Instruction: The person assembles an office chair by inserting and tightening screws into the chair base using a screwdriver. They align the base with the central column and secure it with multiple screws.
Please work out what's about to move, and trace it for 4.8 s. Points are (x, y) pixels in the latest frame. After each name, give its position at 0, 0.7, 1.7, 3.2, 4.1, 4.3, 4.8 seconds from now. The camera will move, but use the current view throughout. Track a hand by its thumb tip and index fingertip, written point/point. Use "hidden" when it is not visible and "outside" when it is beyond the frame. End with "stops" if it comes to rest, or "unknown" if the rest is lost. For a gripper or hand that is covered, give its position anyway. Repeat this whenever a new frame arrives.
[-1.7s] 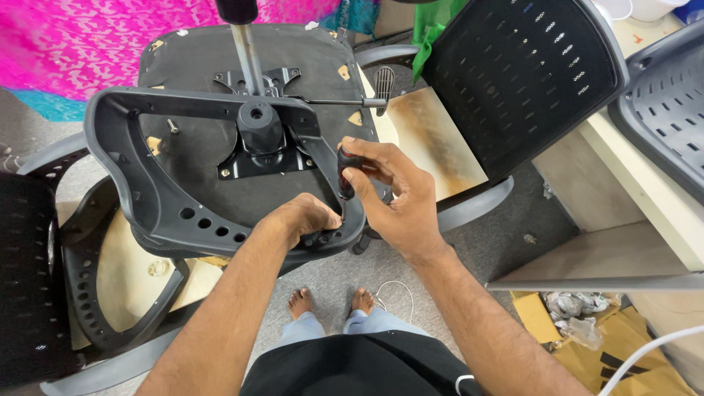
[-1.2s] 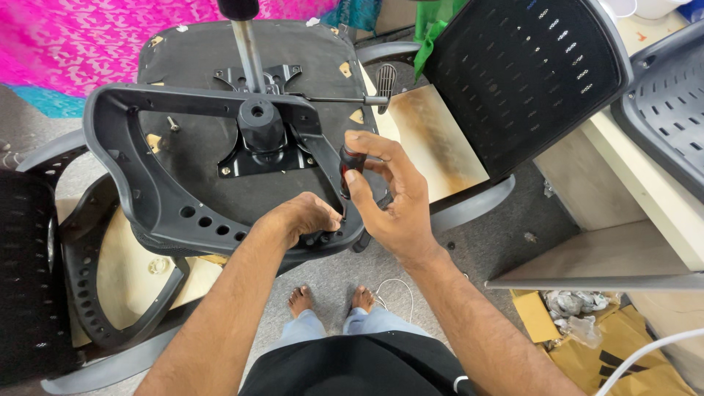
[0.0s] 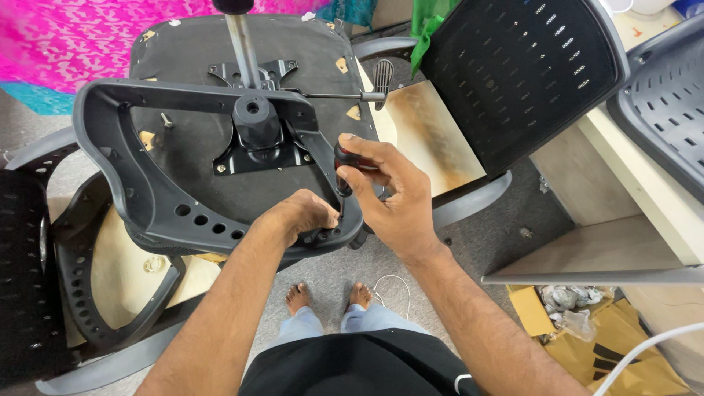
black and red screwdriver: (345, 173) (344, 170) (346, 175) (344, 179) (345, 178) (343, 176) (361, 176)
right hand: (345, 174)/(346, 143) (320, 175)/(343, 144) (342, 181)/(349, 153) (325, 186)/(346, 157) (342, 187)/(348, 156) (332, 184)/(343, 158) (348, 178)/(371, 154)

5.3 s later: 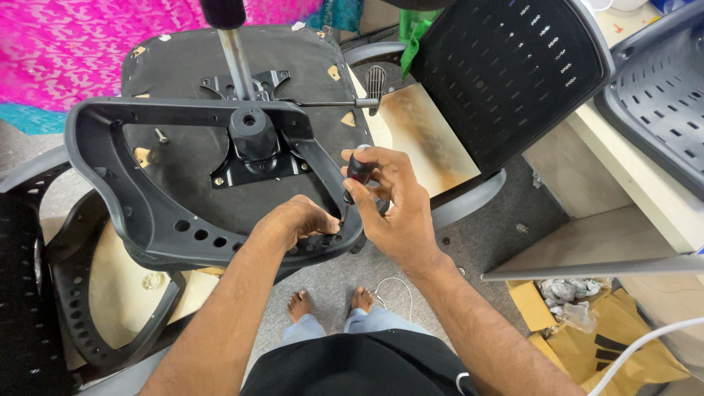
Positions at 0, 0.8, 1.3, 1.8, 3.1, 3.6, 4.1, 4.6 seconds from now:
black and red screwdriver: (356, 179) (350, 179) (354, 180) (342, 184) (349, 184) (344, 182) (348, 185) (357, 182)
left hand: (334, 229)/(334, 225) (337, 230)/(330, 236) (337, 227)/(332, 234) (339, 228)/(326, 227) (336, 227)/(325, 236) (339, 226)/(325, 236) (340, 225)/(324, 225) (341, 225)/(326, 225)
right hand: (348, 187)/(364, 156) (343, 191)/(350, 157) (339, 188)/(354, 159) (338, 192)/(338, 164) (346, 195)/(346, 160) (334, 188)/(341, 158) (355, 190)/(351, 157) (346, 186)/(358, 152)

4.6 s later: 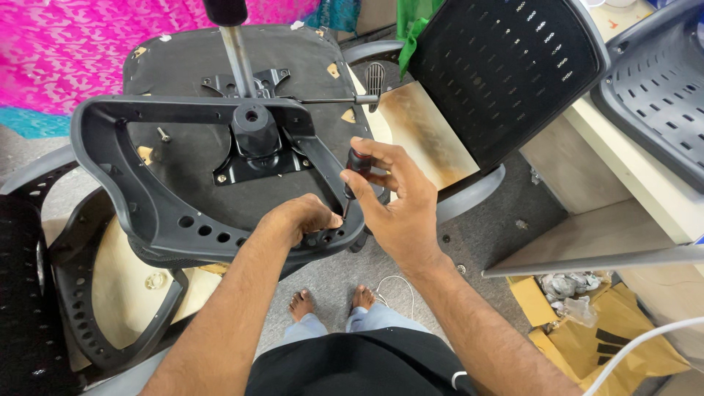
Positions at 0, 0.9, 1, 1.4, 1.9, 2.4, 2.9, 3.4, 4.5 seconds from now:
black and red screwdriver: (355, 174) (352, 174) (352, 173) (352, 172) (348, 171) (347, 170) (349, 172) (354, 169) (339, 175)
right hand: (345, 178)/(356, 144) (343, 181)/(352, 149) (344, 179)/(352, 145) (336, 173)/(354, 145) (336, 177)/(348, 146) (341, 174)/(351, 147) (336, 176)/(355, 152) (341, 172)/(361, 143) (333, 183)/(337, 156)

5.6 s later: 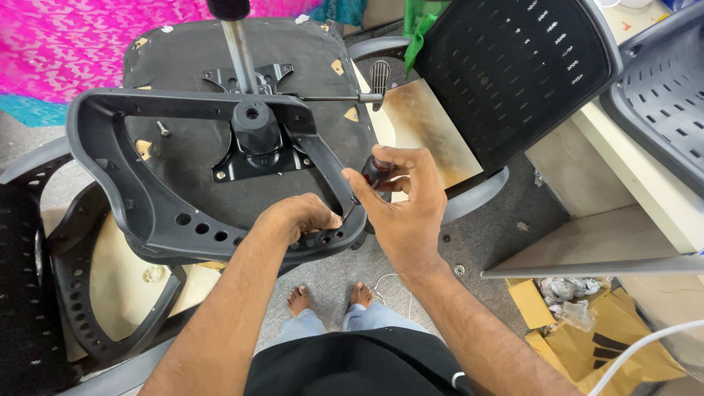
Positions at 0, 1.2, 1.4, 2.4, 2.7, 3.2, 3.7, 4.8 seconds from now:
black and red screwdriver: (371, 179) (349, 154) (350, 148) (375, 146) (377, 145) (376, 142) (373, 131) (363, 124)
small dark screw: hidden hidden hidden (321, 180) (324, 180) (277, 139) (286, 138) (289, 140)
left hand: (335, 223)/(328, 229) (277, 177)/(278, 174) (277, 185)/(278, 182) (319, 181)/(319, 180) (322, 182)/(323, 182) (298, 149)/(299, 150) stops
right hand: (348, 175)/(376, 153) (339, 157)/(351, 121) (340, 156)/(351, 119) (366, 152)/(389, 115) (368, 151)/(391, 115) (365, 151)/(385, 115) (370, 143)/(397, 119) (361, 138)/(384, 111)

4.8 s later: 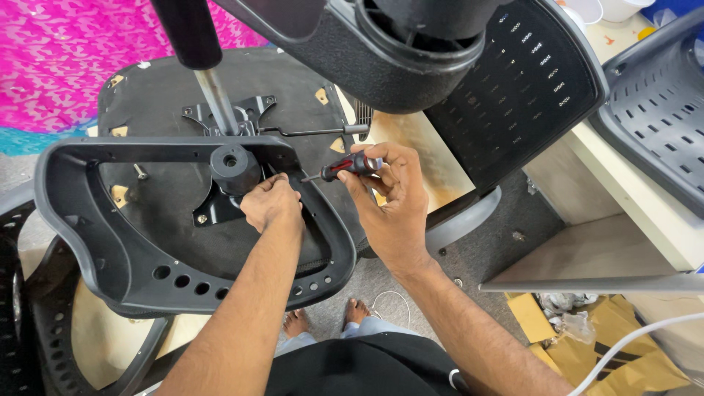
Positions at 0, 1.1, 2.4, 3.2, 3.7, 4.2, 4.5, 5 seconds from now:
black and red screwdriver: (345, 167) (331, 165) (321, 154) (317, 150) (317, 148) (315, 147) (313, 146) (316, 141)
right hand: (345, 180)/(367, 155) (326, 176)/(347, 151) (314, 166)/(328, 139) (311, 163)/(326, 137) (312, 161)/(326, 132) (310, 158)/(325, 130) (306, 157)/(321, 128) (302, 153)/(320, 120)

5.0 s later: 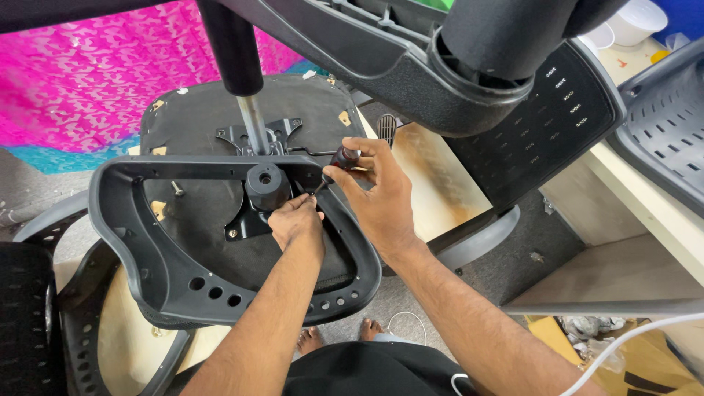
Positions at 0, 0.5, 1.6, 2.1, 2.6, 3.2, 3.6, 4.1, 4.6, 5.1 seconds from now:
black and red screwdriver: (341, 163) (343, 161) (326, 151) (322, 148) (315, 152) (313, 147) stops
left hand: (312, 198)/(310, 196) (313, 200)/(312, 198) (313, 198)/(310, 196) (334, 190)/(313, 164) (314, 163)/(301, 140) (318, 165)/(303, 127) (314, 164)/(300, 122) (314, 157)/(298, 112) (315, 169)/(301, 117) (315, 169)/(299, 121)
right hand: (328, 174)/(346, 144) (337, 173)/(351, 141) (326, 157)/(330, 125) (324, 149)/(328, 126) (307, 160)/(318, 135) (304, 156)/(313, 132) (307, 150)/(314, 126) (314, 149)/(309, 123) (304, 154)/(311, 127) (305, 154)/(307, 128)

